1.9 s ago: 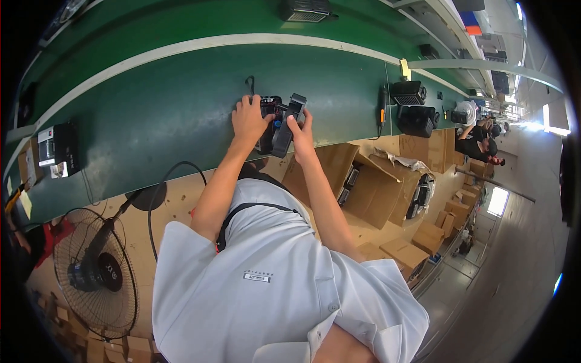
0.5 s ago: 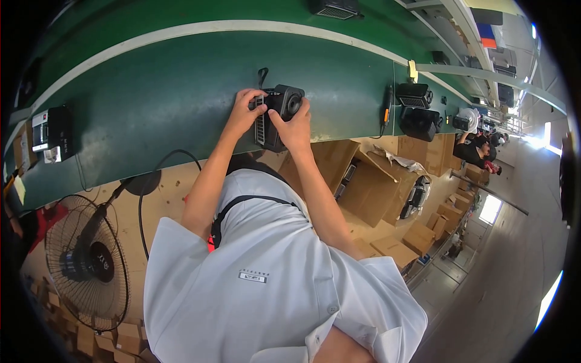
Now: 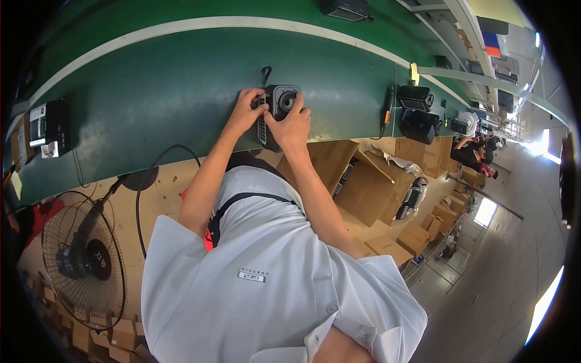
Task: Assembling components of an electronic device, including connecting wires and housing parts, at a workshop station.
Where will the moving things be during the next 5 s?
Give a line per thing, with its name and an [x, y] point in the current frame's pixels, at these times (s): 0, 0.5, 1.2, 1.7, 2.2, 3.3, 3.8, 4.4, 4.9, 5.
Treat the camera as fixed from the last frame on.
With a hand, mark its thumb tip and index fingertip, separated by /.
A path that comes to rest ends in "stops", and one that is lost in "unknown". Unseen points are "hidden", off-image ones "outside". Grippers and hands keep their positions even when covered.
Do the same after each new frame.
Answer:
black speaker body with solar panel and strap: [267, 118] [267, 118] [268, 118] [268, 118] [272, 119] [277, 110] [283, 113] stops
dark gray speaker front cover: [282, 114] [284, 115] [286, 114] [282, 114] [289, 115] [310, 106] [316, 102] stops
round speaker driver: hidden hidden hidden hidden hidden [282, 127] [289, 105] [310, 125] [321, 128] [323, 128]
left hand: [267, 107]/[265, 93] [267, 109]/[265, 94] [264, 110]/[261, 96] [266, 111]/[260, 96] [270, 113]/[265, 99] [282, 140]/[279, 113] [284, 116]/[298, 89] [303, 134]/[321, 114] [314, 134]/[324, 119] [315, 136]/[326, 118]
right hand: [267, 114]/[302, 95] [269, 116]/[304, 95] [273, 120]/[303, 97] [270, 119]/[299, 95] [272, 117]/[304, 97] [329, 104]/[312, 104] [307, 103]/[298, 96] [319, 115]/[308, 110] [311, 141]/[324, 113] [312, 142]/[324, 114]

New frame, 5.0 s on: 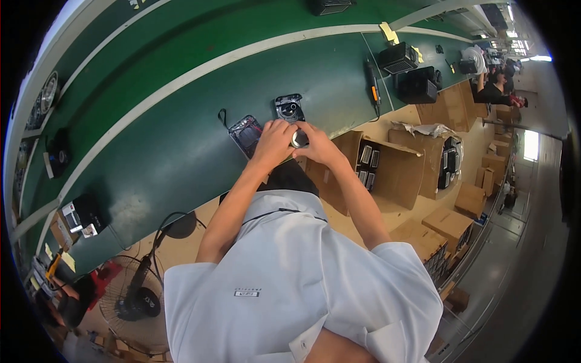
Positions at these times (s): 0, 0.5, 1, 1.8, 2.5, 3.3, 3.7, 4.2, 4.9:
black speaker body with solar panel and strap: [249, 135] [249, 135] [249, 135] [249, 135] [249, 135] [257, 141] [260, 138] [259, 140] [268, 141]
dark gray speaker front cover: [290, 113] [290, 113] [292, 115] [292, 120] [293, 119] [284, 120] [279, 131] [270, 127] [284, 131]
round speaker driver: [300, 138] [291, 132] [291, 132] [293, 136] [294, 134] [276, 139] hidden hidden hidden
left hand: [295, 149]/[297, 127] [291, 164]/[293, 153] [290, 163]/[292, 154] [236, 150]/[236, 145] [290, 153]/[291, 148] [255, 153]/[248, 146] [258, 150]/[242, 138] [260, 150]/[241, 137] [265, 150]/[252, 146]
right hand: [295, 155]/[295, 124] [294, 145]/[291, 125] [290, 141]/[292, 123] [295, 113]/[304, 107] [309, 114]/[311, 111] [285, 118]/[277, 111] [273, 136]/[288, 109] [259, 140]/[278, 106] [278, 132]/[295, 111]

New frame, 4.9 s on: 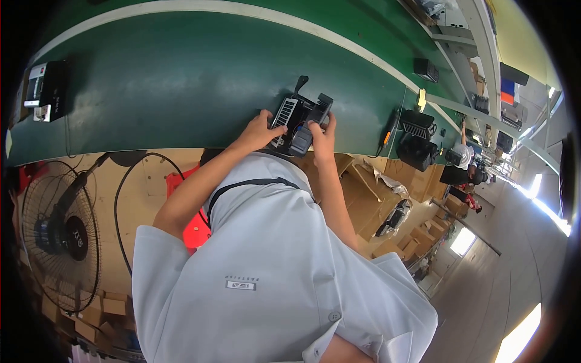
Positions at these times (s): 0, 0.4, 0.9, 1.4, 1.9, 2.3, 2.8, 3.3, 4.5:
dark gray speaker front cover: [311, 124] [325, 127] [316, 129] [313, 124] [311, 120] [309, 118] [309, 118] [302, 115] [303, 116]
left hand: [285, 130]/[268, 117] [291, 138]/[278, 121] [293, 139]/[274, 121] [296, 136]/[274, 119] [295, 135]/[273, 119] [294, 133]/[272, 118] [296, 134]/[272, 120] [280, 128]/[271, 122] [286, 77]/[276, 66]
right hand: [310, 122]/[329, 113] [325, 126]/[325, 112] [318, 129]/[323, 113] [309, 127]/[329, 109] [304, 121]/[329, 102] [298, 120]/[323, 99] [294, 119]/[323, 100] [285, 120]/[317, 97] [286, 105]/[322, 87]

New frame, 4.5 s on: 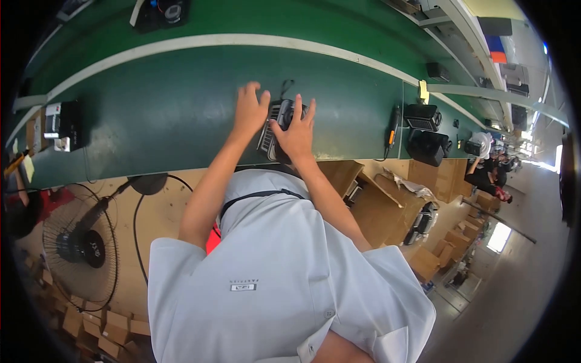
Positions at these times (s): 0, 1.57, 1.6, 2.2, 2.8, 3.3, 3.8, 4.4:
black speaker body with solar panel and strap: [271, 132] [282, 113] [279, 114] [286, 114] [280, 116] [260, 118] [342, 18] [369, 29]
dark gray speaker front cover: [290, 127] [275, 111] [271, 111] [266, 115] [261, 116] [244, 123] [327, 24] [339, 23]
black speaker body with solar panel and strap: [147, 13] [147, 13] [147, 13] [147, 13] [147, 13] [147, 13] [147, 13] [179, 22]
left hand: [268, 93]/[257, 85] [260, 119]/[249, 123] [258, 123]/[247, 127] [271, 96]/[264, 96] [265, 78]/[256, 78] [238, 92]/[242, 87] [223, 101]/[222, 95] [207, 18]/[200, 13]
right hand: [271, 119]/[303, 96] [318, 72]/[304, 73] [321, 70]/[306, 70] [266, 117]/[271, 114] [261, 113]/[269, 107] [239, 128]/[260, 101] [330, 36]/[332, 13] [319, 63]/[330, 53]

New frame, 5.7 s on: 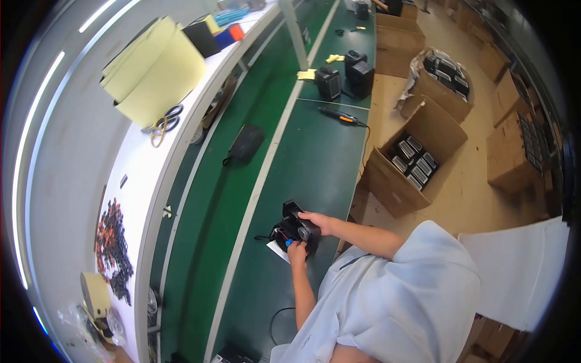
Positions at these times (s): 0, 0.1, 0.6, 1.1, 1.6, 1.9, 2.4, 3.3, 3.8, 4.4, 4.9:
black speaker body with solar panel and strap: [285, 240] [286, 239] [293, 243] [296, 233] [298, 234] [299, 232] [300, 233] [298, 238] stops
dark gray speaker front cover: [301, 223] [301, 221] [296, 214] [294, 217] [303, 223] [305, 210] [305, 213] [297, 225] stops
left hand: [304, 241]/[305, 240] [305, 237]/[306, 239] [286, 251]/[272, 251] [283, 244]/[267, 238] [292, 239]/[289, 229] [293, 230]/[286, 221] [297, 233]/[298, 232] [287, 234]/[279, 232] [290, 240]/[281, 238] [292, 240]/[286, 240] [292, 238]/[286, 239]
right hand: [297, 212]/[290, 220] [297, 211]/[294, 215] [293, 210]/[293, 203] [289, 218]/[288, 204] [295, 219]/[295, 209] [303, 200]/[296, 210] [297, 217]/[298, 200] [302, 235]/[287, 214] [303, 237]/[287, 217] stops

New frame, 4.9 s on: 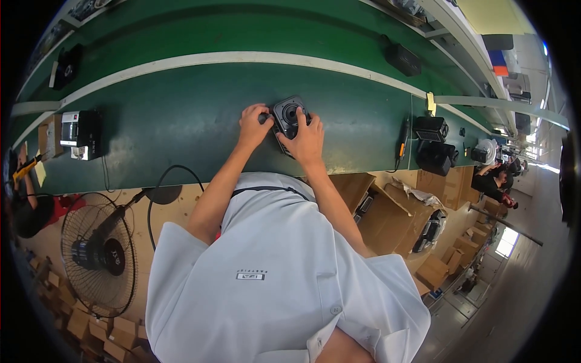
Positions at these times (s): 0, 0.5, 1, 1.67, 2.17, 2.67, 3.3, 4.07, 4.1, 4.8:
dark gray speaker front cover: [292, 123] [294, 124] [293, 125] [296, 129] [292, 127] [280, 120] [265, 121] [268, 124] [268, 125] [275, 123]
left hand: [272, 119]/[268, 112] [277, 125]/[271, 111] [260, 115]/[262, 100] [266, 116]/[268, 112] [249, 136]/[251, 125] [284, 133]/[286, 103] [267, 147]/[284, 111] [272, 147]/[288, 111] [273, 147]/[288, 111] [279, 138]/[279, 106]
right hand: [282, 136]/[300, 109] [281, 134]/[302, 110] [283, 140]/[300, 111] [276, 122]/[277, 103] [273, 125]/[273, 106] [299, 106]/[306, 121] [296, 133]/[297, 129] [302, 118]/[302, 116] [304, 116]/[303, 113] [310, 117]/[308, 113]

